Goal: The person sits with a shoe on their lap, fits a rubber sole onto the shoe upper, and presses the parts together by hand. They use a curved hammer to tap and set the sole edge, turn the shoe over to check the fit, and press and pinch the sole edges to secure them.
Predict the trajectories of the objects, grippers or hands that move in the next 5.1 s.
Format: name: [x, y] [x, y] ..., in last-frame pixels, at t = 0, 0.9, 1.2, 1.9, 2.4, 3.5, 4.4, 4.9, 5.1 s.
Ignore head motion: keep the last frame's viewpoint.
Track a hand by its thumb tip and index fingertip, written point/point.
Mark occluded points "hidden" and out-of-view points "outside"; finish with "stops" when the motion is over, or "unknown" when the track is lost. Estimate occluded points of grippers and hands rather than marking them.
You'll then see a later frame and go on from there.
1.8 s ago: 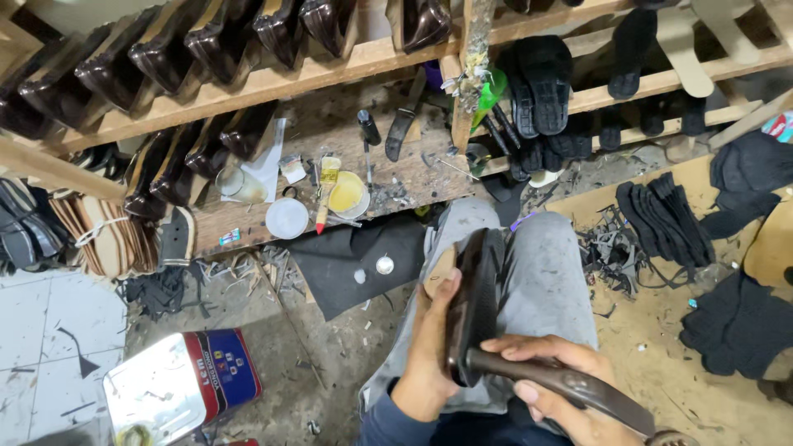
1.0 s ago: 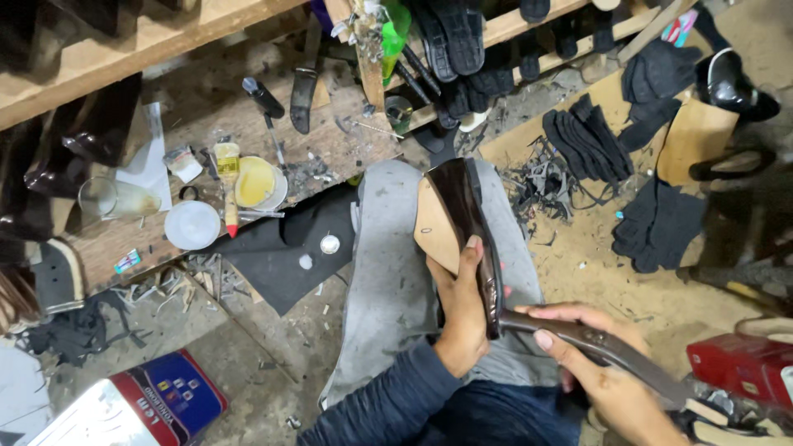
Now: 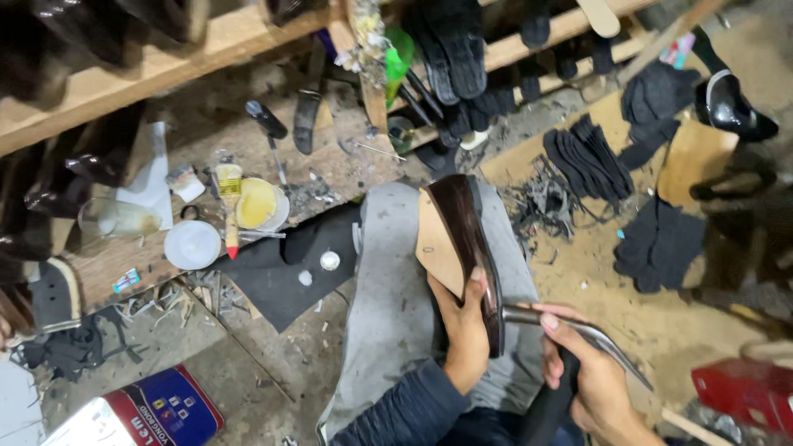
glossy brown shoe with black sole on a wooden last: [461, 254] [462, 254] [461, 251] [462, 249] [469, 326] [456, 304] [456, 295] [451, 307] [454, 315]
curved metal hammer with black handle: [565, 347] [566, 319] [566, 304] [546, 245] [561, 329] [552, 294] [558, 285] [545, 253] [558, 286]
left hand: [477, 275]/[441, 255] [477, 280]/[443, 254] [478, 279]/[439, 253] [480, 275]/[447, 248] [439, 299]/[421, 267] [462, 253]/[465, 240] [459, 268]/[466, 248] [445, 252]/[457, 237] [440, 249]/[455, 246]
right hand: [546, 322]/[533, 306] [536, 291]/[526, 278] [534, 277]/[525, 268] [514, 219]/[512, 214] [552, 298]/[523, 294] [525, 286]/[509, 279] [529, 283]/[524, 273] [513, 246]/[497, 242] [542, 273]/[517, 259]

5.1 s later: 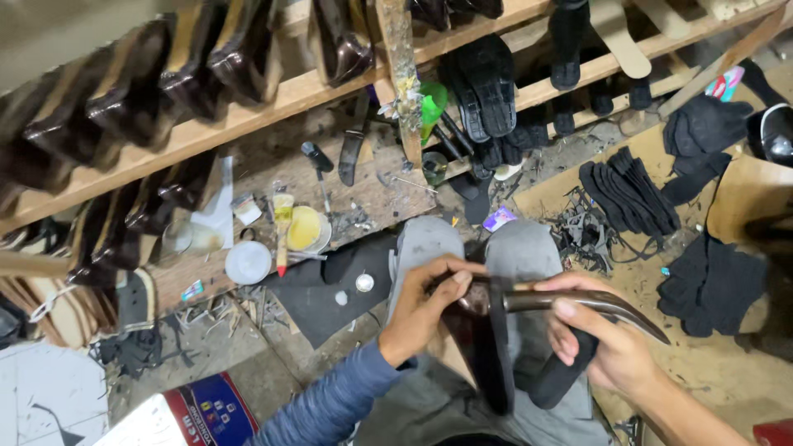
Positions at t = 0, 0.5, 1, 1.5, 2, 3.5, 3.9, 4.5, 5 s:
glossy brown shoe with black sole on a wooden last: [477, 341] [495, 329] [489, 330] [485, 334] [475, 323] [482, 316] [483, 311] [484, 308] [484, 305]
curved metal hammer with black handle: [580, 320] [587, 376] [610, 376] [618, 395] [591, 367] [597, 411] [588, 377] [578, 349] [570, 326]
left hand: [466, 279]/[480, 276] [493, 306]/[500, 298] [487, 336]/[495, 326] [495, 358]/[497, 345] [478, 344]/[483, 331] [487, 341]/[481, 319] [491, 343]/[481, 315] [493, 342]/[485, 320] [491, 339]/[482, 313]
right hand: [563, 307]/[540, 292] [593, 366]/[573, 333] [586, 381]/[573, 349] [590, 407]/[577, 384] [571, 362]/[555, 338] [564, 385]/[556, 371] [552, 364]/[545, 352] [543, 329]/[539, 321] [546, 304]/[538, 297]

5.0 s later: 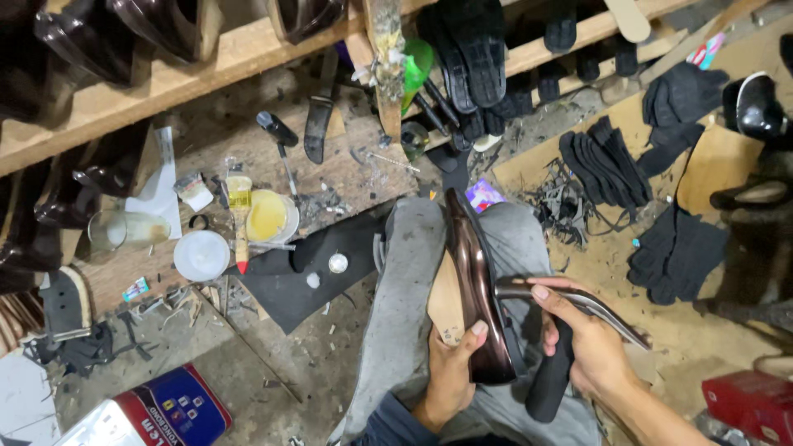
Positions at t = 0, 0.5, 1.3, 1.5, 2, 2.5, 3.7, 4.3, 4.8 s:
glossy brown shoe with black sole on a wooden last: [471, 291] [474, 292] [476, 292] [475, 291] [470, 323] [460, 361] [462, 353] stops
curved metal hammer with black handle: [564, 316] [563, 292] [561, 271] [559, 260] [573, 307] [549, 348] [553, 329] [546, 324] [547, 304]
left hand: [479, 328]/[468, 300] [480, 325]/[468, 302] [483, 325]/[469, 299] [483, 326]/[467, 295] [471, 362]/[456, 320] [457, 254]/[479, 250] [453, 231]/[482, 261] stops
right hand: [540, 293]/[530, 283] [530, 271]/[522, 261] [513, 255]/[514, 238] [513, 245]/[509, 235] [562, 278]/[534, 270] [544, 326]/[520, 314] [520, 311]/[512, 299] [525, 307]/[514, 295] [514, 282]/[504, 273]

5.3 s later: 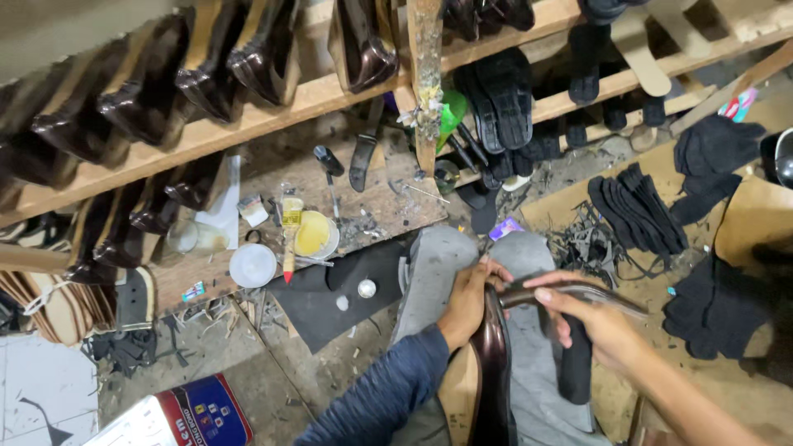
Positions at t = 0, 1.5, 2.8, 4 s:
glossy brown shoe with black sole on a wooden last: [483, 372] [495, 360] [457, 392] [463, 384]
curved metal hammer with black handle: [572, 316] [591, 396] [571, 374] [572, 348]
left hand: [480, 258]/[506, 281] [459, 256]/[493, 242] [470, 282]/[484, 318] [474, 272]/[494, 303]
right hand: [540, 293]/[525, 286] [538, 428]/[516, 337] [541, 367]/[524, 347] [525, 346]/[517, 326]

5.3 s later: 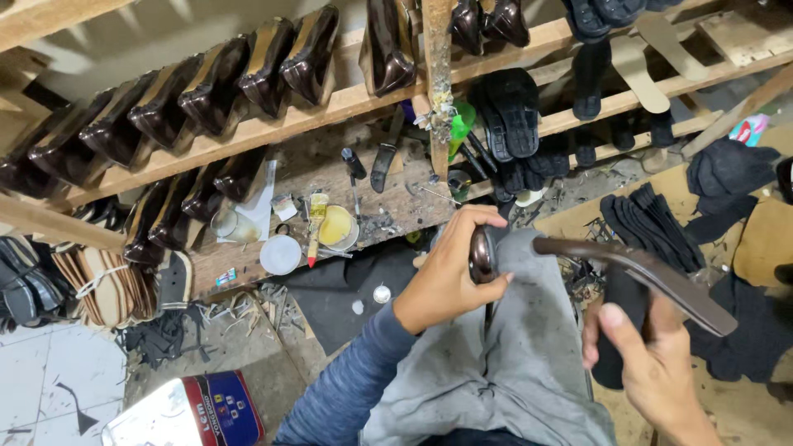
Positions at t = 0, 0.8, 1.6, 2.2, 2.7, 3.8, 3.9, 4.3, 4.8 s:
glossy brown shoe with black sole on a wooden last: [484, 258] [478, 253] [456, 250] [506, 295] [485, 296] [474, 279] [453, 284] [450, 282] [497, 263]
curved metal hammer with black handle: [629, 279] [676, 226] [609, 397] stops
left hand: [513, 276]/[503, 219] [503, 274]/[490, 219] [449, 222]/[440, 178] [423, 229]/[463, 190] [439, 225]/[448, 195] [421, 235]/[473, 226] [412, 236]/[468, 221] [416, 237]/[478, 230] [438, 229]/[472, 209]
right hand: [609, 306]/[611, 279] [662, 264]/[633, 263] [555, 341]/[547, 320] [531, 372]/[549, 318] [507, 366]/[533, 322] [491, 376]/[531, 306] [498, 366]/[520, 312] [488, 369]/[496, 306] [510, 332]/[562, 266]

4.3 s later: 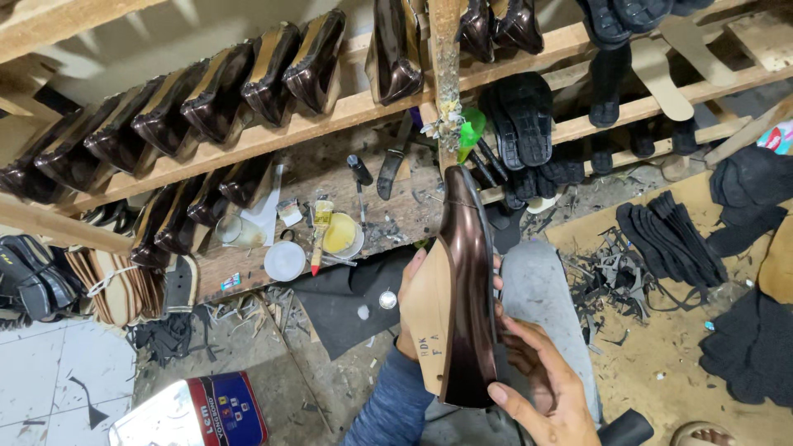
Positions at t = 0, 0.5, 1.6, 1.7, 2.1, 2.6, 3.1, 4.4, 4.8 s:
glossy brown shoe with black sole on a wooden last: [456, 297] [506, 279] [467, 266] [454, 265] [464, 267] [485, 265] [509, 269] [513, 255] [516, 256]
curved metal hammer with black handle: [622, 431] [622, 431] [622, 431] [622, 431] [622, 431] [622, 431] [622, 431] [528, 278] [546, 283]
left hand: [421, 249]/[487, 244] [444, 243]/[481, 222] [487, 337]/[473, 264] [481, 310]/[476, 251] [394, 269]/[417, 219] [390, 210]/[436, 224] [457, 242]/[449, 227] stops
right hand: [494, 390]/[504, 323] [518, 354]/[574, 285] [466, 310]/[486, 248] [469, 303]/[479, 247] [490, 324]/[506, 254] [513, 323]/[543, 253] [556, 301]/[560, 256] [535, 299]/[536, 292] [535, 298]/[549, 310]

